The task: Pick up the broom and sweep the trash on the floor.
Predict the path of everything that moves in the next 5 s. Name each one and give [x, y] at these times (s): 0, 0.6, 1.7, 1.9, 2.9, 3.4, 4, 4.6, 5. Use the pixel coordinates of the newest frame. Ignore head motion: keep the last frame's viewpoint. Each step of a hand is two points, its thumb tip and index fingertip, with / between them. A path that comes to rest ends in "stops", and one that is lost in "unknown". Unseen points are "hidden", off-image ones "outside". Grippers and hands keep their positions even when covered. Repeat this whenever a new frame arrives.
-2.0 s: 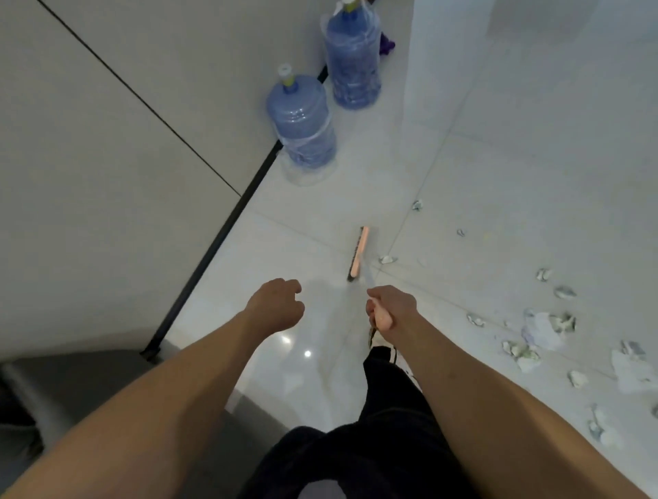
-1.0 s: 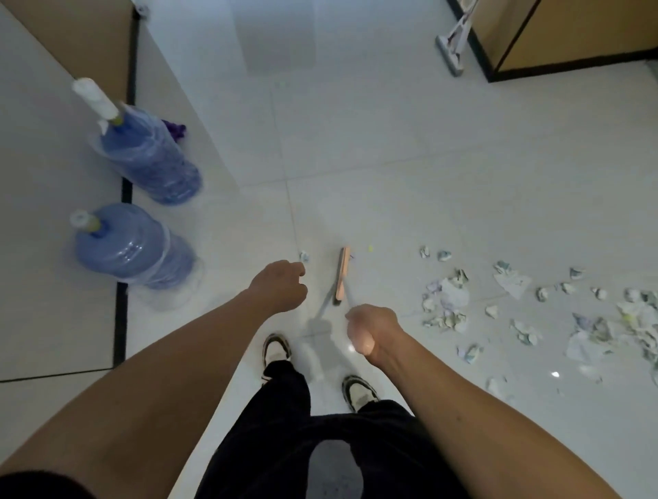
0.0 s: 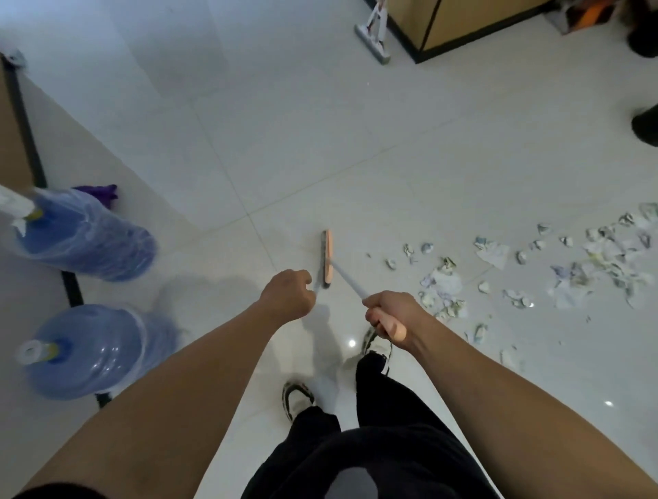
peach broom with white pole: [342, 275] [489, 224] [605, 226] [525, 204] outside [573, 215] [639, 108] outside [639, 233]
left hand: [306, 291]/[307, 279] [443, 215]/[438, 209] [541, 114]/[546, 123] [541, 111]/[545, 121] [645, 139]/[645, 148] [632, 163]/[629, 179] [655, 99]/[649, 113] outside outside
right hand: [365, 307]/[364, 308] [508, 250]/[503, 254] [555, 208]/[548, 204] [523, 209]/[532, 203] outside [591, 194]/[586, 198] [652, 82]/[642, 94] outside [624, 206]/[629, 206]

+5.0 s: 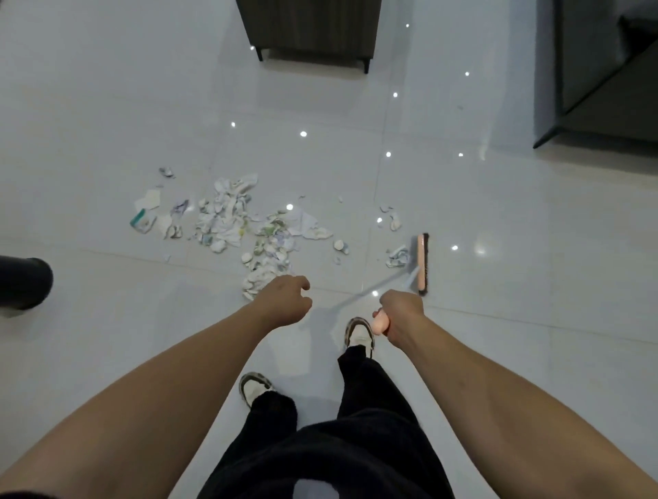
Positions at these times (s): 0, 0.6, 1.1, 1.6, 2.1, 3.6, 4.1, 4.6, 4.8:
peach broom with white pole: [415, 276] [365, 214] [347, 219] [286, 221] [158, 263] outside outside outside [25, 169]
pile of crumpled paper scraps: [250, 226] [250, 226] [250, 226] [250, 226] [250, 226] [250, 226] [250, 226] [250, 226] [32, 180]
left hand: [306, 297]/[305, 283] [308, 262]/[305, 251] [286, 265]/[284, 256] [196, 283]/[197, 270] [96, 320]/[106, 303] outside outside outside outside
right hand: [383, 305]/[381, 302] [362, 258]/[361, 256] [359, 248]/[358, 249] [282, 254]/[283, 252] [168, 300]/[164, 301] outside outside outside [19, 199]/[17, 197]

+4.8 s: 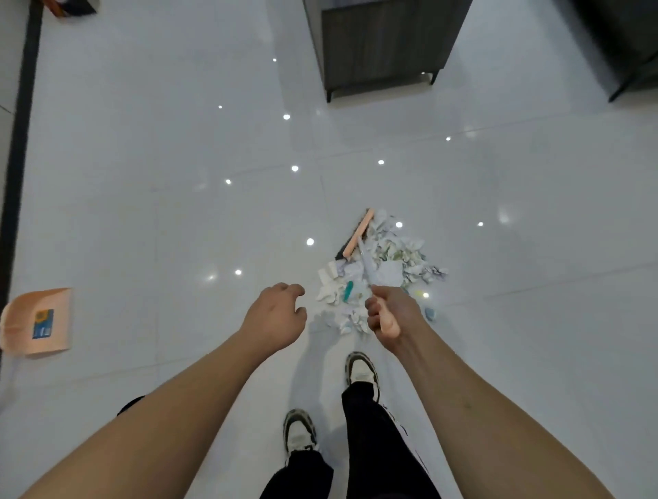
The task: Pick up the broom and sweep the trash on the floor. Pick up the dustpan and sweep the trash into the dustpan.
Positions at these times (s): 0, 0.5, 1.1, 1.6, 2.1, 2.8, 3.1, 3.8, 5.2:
peach broom with white pole: [366, 258] [316, 385] [410, 372] [520, 379] [493, 298] [42, 213] outside outside outside
peach long-handled dustpan: [37, 322] [37, 322] [37, 322] [37, 322] [37, 322] [37, 322] [37, 322] [37, 322] [54, 249]
left hand: [300, 303]/[299, 285] [279, 369]/[282, 350] [332, 376]/[333, 346] [401, 383]/[394, 356] [390, 310]/[385, 284] outside outside outside outside
right hand: [371, 294]/[372, 292] [361, 417]/[365, 422] [435, 431]/[436, 423] [478, 403]/[484, 396] [463, 336]/[465, 330] [62, 236]/[68, 235] outside outside outside

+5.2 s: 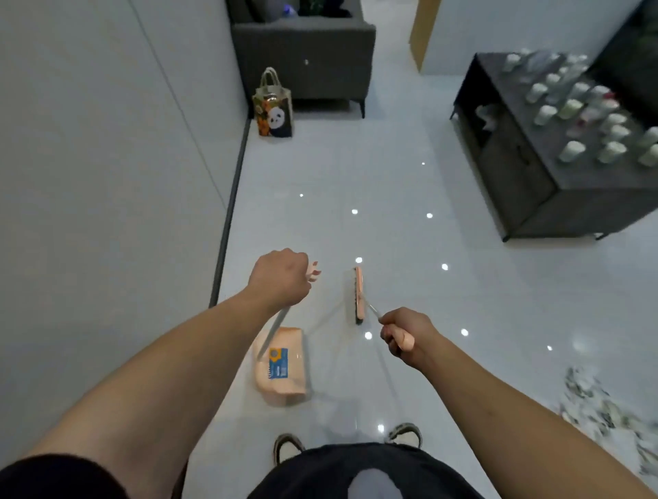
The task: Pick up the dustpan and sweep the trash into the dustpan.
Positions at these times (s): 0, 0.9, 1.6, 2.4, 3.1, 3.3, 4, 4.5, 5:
peach broom with white pole: [371, 308] outside outside outside outside outside outside outside outside
peach long-handled dustpan: [279, 359] [522, 354] [510, 373] [528, 369] [526, 370] [527, 366] [522, 364] [494, 372] [488, 373]
pile of crumpled paper scraps: [609, 424] [609, 424] [609, 424] [609, 424] [582, 400] [561, 380] [556, 375] [514, 389] [510, 393]
left hand: [303, 278]/[297, 271] outside outside outside outside outside outside [653, 319]/[648, 306] [647, 321]/[640, 313]
right hand: [383, 328]/[383, 325] outside outside outside outside outside outside outside [641, 463]/[638, 465]

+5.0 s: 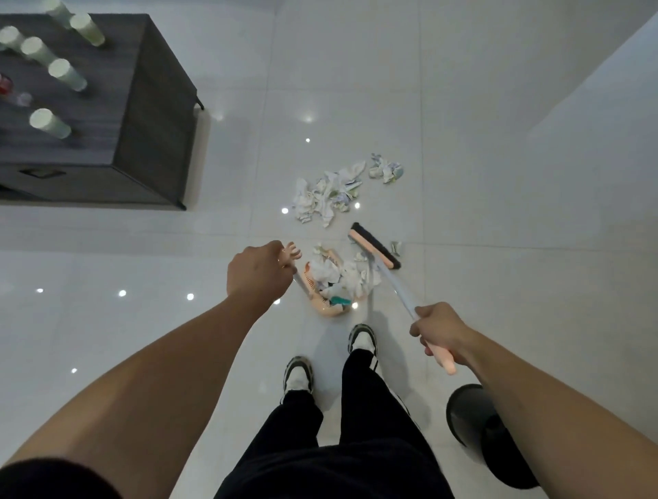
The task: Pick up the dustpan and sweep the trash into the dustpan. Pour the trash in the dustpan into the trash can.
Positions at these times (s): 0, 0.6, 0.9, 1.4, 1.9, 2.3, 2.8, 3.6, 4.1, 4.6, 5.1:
peach broom with white pole: [393, 281] [373, 307] [400, 303] [360, 284] [388, 267] [289, 301] [267, 348] outside outside outside outside
peach long-handled dustpan: [323, 287] [288, 312] [281, 311] [277, 306] [273, 285] [233, 296] [203, 324] outside outside outside outside
pile of crumpled paper scraps: [341, 278] [328, 283] [317, 286] [312, 285] [307, 276] [297, 286] [294, 294] [588, 446] [569, 488] outside outside
left hand: [286, 263]/[276, 265] [258, 282]/[251, 286] [242, 280]/[236, 284] [231, 277]/[225, 283] [222, 269]/[213, 274] [209, 255]/[207, 258] [220, 272]/[209, 269] outside outside outside outside
right hand: [416, 334]/[415, 316] [395, 360]/[399, 340] [399, 341]/[398, 341] [383, 315]/[386, 313] [392, 303]/[395, 301] [317, 346]/[324, 325] [278, 404]/[295, 379] outside outside outside outside

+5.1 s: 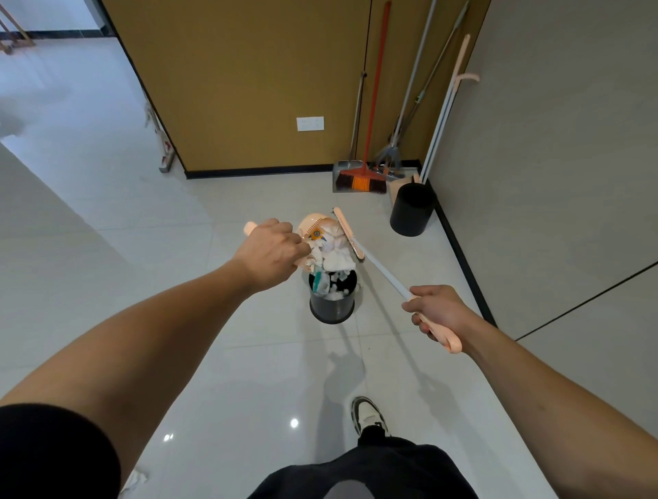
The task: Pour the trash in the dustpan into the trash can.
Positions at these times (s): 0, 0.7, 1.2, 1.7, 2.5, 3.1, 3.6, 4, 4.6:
peach broom with white pole: [381, 270] [381, 265] [380, 275] [379, 267] [358, 233] [303, 211] [225, 273] [112, 400] [6, 420]
peach long-handled dustpan: [318, 236] [313, 236] [314, 245] [299, 233] [272, 226] [253, 231] [165, 329] [74, 494] outside
pile of crumpled paper scraps: [331, 259] [333, 289] [333, 289] [333, 289] [333, 289] [333, 289] hidden hidden hidden
left hand: [285, 259]/[287, 261] [279, 262]/[284, 258] [281, 273]/[283, 275] [262, 246]/[262, 248] [240, 218]/[235, 219] [208, 232]/[202, 237] [114, 356]/[111, 367] outside outside
right hand: [407, 308]/[412, 290] [406, 304]/[411, 286] [405, 313]/[411, 297] [396, 305]/[405, 290] [367, 249]/[368, 251] [321, 223]/[321, 224] [249, 279]/[249, 279] [151, 386]/[150, 383] [54, 413]/[53, 417]

